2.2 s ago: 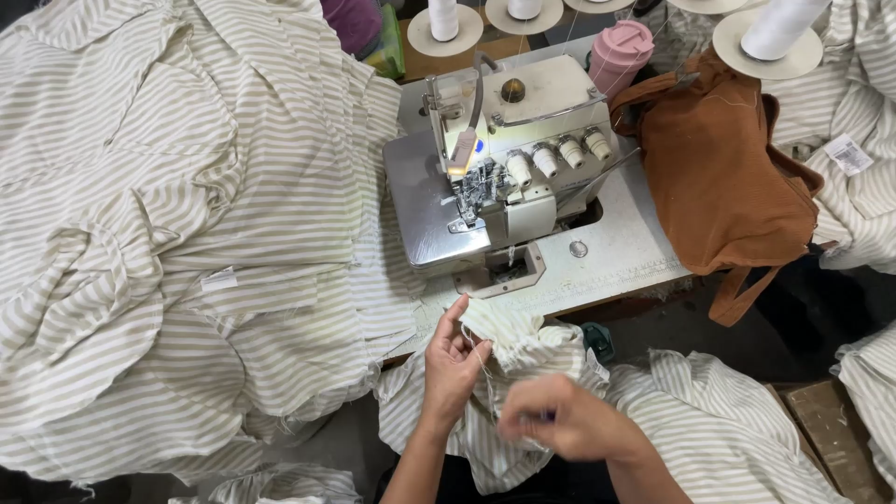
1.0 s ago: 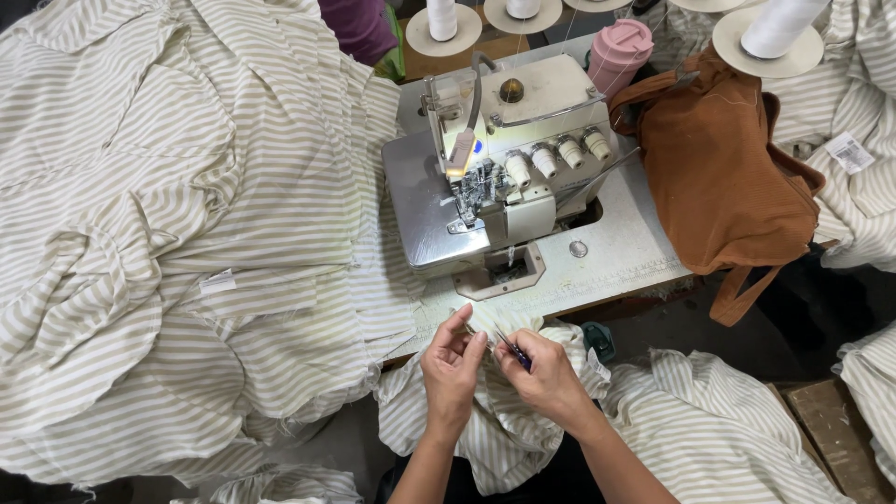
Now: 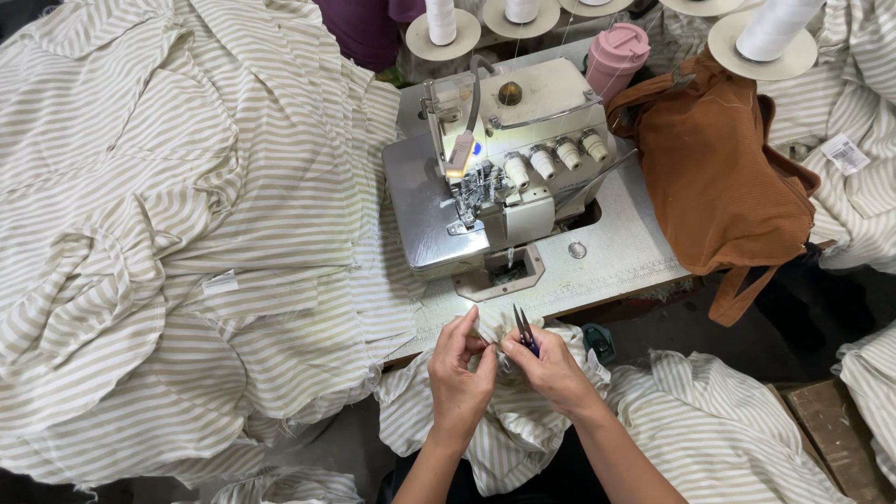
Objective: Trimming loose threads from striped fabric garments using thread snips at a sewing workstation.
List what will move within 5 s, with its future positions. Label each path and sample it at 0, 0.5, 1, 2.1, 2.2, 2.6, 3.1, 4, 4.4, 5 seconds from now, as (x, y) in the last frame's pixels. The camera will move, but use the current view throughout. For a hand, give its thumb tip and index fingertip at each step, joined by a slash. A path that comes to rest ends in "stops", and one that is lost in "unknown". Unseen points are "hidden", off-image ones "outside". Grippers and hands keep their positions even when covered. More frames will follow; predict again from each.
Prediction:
blue-handled thread snips: (526, 335) (535, 332) (551, 327) (528, 354) (532, 352) (568, 281) (592, 273) stops
left hand: (490, 347)/(475, 306) (482, 344)/(467, 303) (494, 344)/(466, 305) (482, 338)/(451, 303) (481, 339)/(452, 302) (464, 345)/(470, 321) (477, 345)/(481, 328) (473, 329)/(471, 348) (475, 337)/(474, 350) (507, 348)/(506, 345)
right hand: (502, 343)/(501, 353) (505, 343)/(511, 357) (523, 335)/(526, 348) (508, 364)/(509, 338) (511, 356)/(510, 338) (564, 294)/(574, 260) (486, 372)/(500, 319) (539, 331)/(525, 319) (530, 343)/(531, 357) (517, 333)/(513, 344)

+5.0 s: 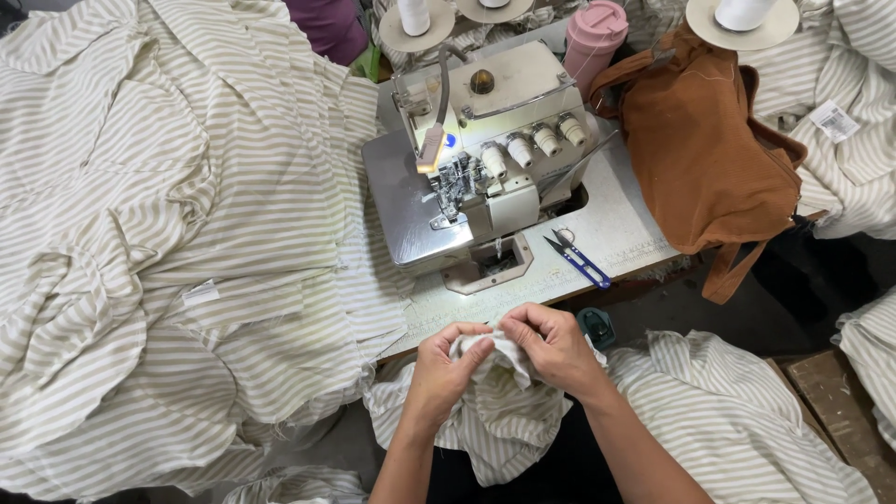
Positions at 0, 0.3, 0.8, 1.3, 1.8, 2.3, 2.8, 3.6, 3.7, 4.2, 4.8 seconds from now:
blue-handled thread snips: (578, 259) (578, 259) (575, 252) (542, 345) (525, 345) (518, 344) (518, 344) (517, 340) (517, 340) (513, 340) (508, 337)
left hand: (495, 340)/(494, 336) (481, 332)/(477, 346) (479, 330)/(475, 330) (491, 328)/(493, 317) (478, 330)/(488, 320) (488, 331)/(484, 325) (489, 332)/(484, 321) (490, 329)/(484, 318) stops
right hand: (504, 324)/(501, 335) (539, 293)/(537, 308) (576, 256)/(578, 253) (525, 363)/(521, 349) (510, 354)/(501, 327) (503, 353)/(494, 329) (503, 353)/(494, 329) (503, 348)/(494, 327) stops

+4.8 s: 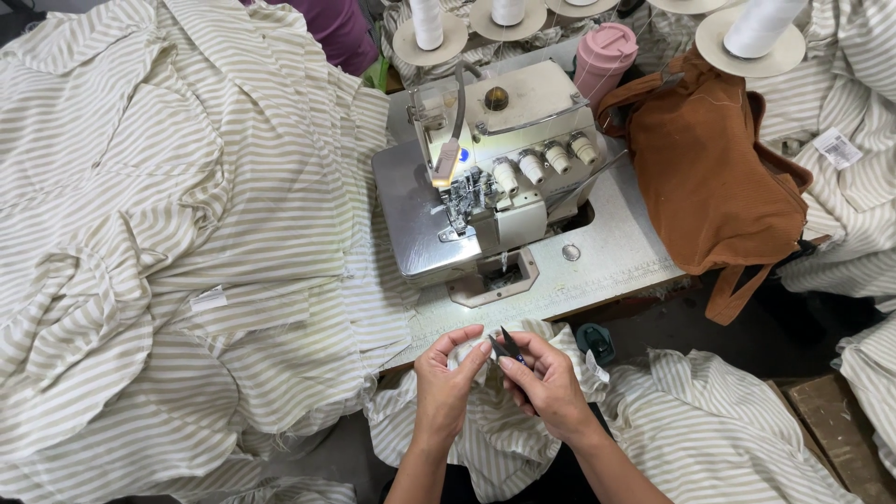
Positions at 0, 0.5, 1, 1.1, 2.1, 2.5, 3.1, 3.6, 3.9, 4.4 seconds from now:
left hand: (491, 343)/(483, 329) (487, 343)/(475, 323) (475, 341)/(470, 316) (475, 340)/(470, 316) (473, 338)/(470, 317) (472, 338)/(468, 317) (488, 344)/(482, 342) (489, 345)/(490, 333) stops

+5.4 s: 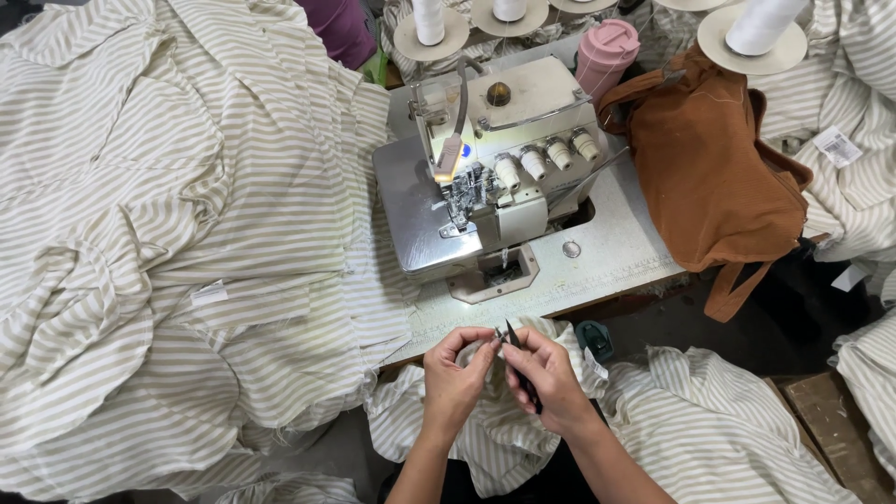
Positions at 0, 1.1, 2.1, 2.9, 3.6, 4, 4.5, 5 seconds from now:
blue-handled thread snips: (522, 364) (532, 342) (515, 325) (504, 352) (522, 326) (518, 327) (511, 344) (494, 322)
beige and white striped garment: (489, 409) (488, 388) (482, 354) (489, 358) (496, 362) (489, 374) (495, 395) (490, 396)
left hand: (495, 342)/(496, 335) (495, 331)/(495, 337) (481, 346)/(478, 339) (481, 346)/(485, 340) (495, 353)/(486, 349) (488, 346)/(487, 348) (463, 288)/(463, 305) (473, 291)/(467, 302)
right hand: (504, 348)/(504, 358) (503, 342)/(496, 329) (489, 333)/(493, 338) (498, 346)/(497, 357) (505, 341)/(496, 350) (494, 339)/(489, 342) (496, 352)/(481, 336) (484, 322)/(480, 322)

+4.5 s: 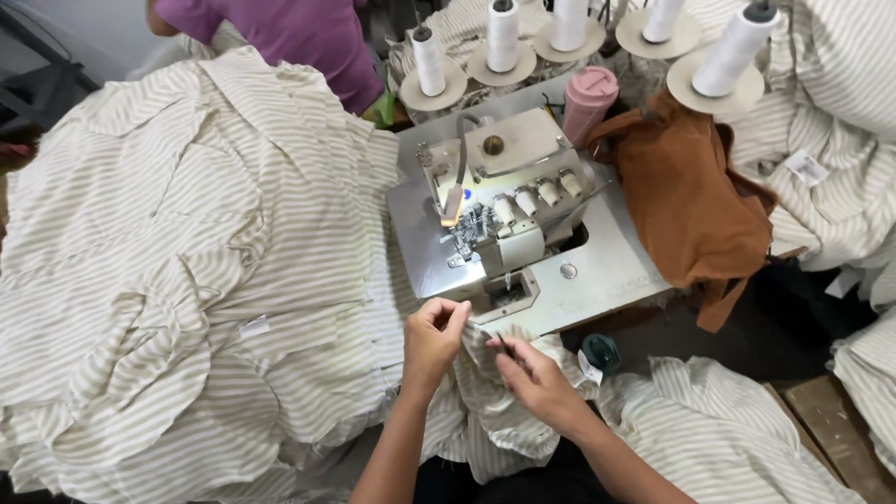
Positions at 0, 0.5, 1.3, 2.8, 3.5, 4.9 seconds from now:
blue-handled thread snips: (511, 353) (496, 334) (507, 339) (524, 320) (506, 340) (494, 336)
beige and white striped garment: (498, 399) (495, 400) (483, 405) (488, 405) (487, 416) (485, 407)
left hand: (466, 305)/(467, 320) (475, 308)/(470, 318) (451, 312)/(451, 324) (484, 343)/(486, 339) (488, 353)/(482, 348) (473, 332)/(469, 336)
right hand: (498, 361)/(485, 347) (487, 334)/(484, 335) (474, 340)/(476, 333) (492, 328)/(489, 325) (492, 334)/(494, 341) (480, 335)/(481, 326)

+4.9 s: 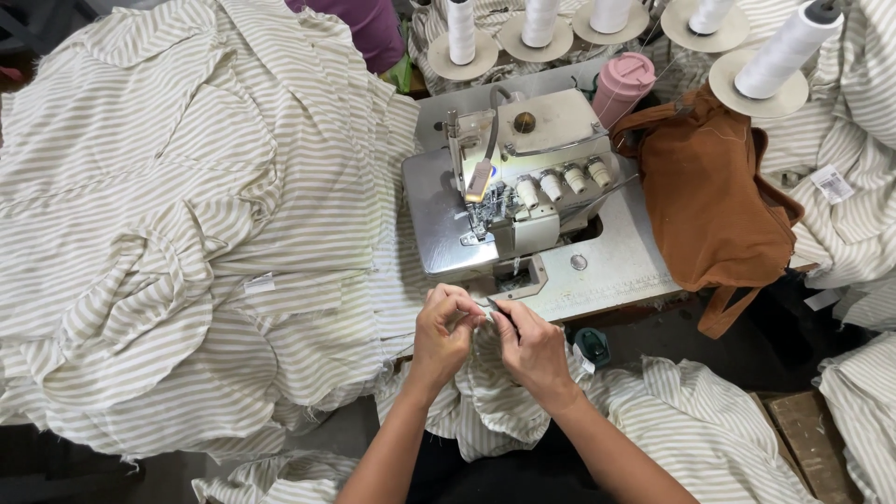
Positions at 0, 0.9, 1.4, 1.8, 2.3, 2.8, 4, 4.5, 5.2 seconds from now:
blue-handled thread snips: (505, 318) (553, 323) (528, 316) (543, 312) (544, 303) (547, 315) (569, 321) (554, 317) (507, 319)
beige and white striped garment: (490, 388) (502, 393) (502, 382) (504, 383) (497, 379) (502, 384) (501, 369) (447, 355) (463, 323)
left hand: (486, 311)/(482, 315) (504, 339)/(496, 345) (493, 300)/(492, 304) (495, 315)/(493, 309) (501, 317)/(499, 316) (491, 321)/(496, 316) (475, 356)/(460, 353) (329, 278)/(344, 241) (468, 322)/(460, 310)
right hand: (491, 316)/(492, 307) (518, 342)/(520, 345) (493, 339)/(510, 306) (516, 305)/(516, 310) (516, 302)/(515, 308) (514, 307)/(508, 306) (541, 322)/(539, 326) (520, 316)/(520, 323) (483, 321)/(476, 321)

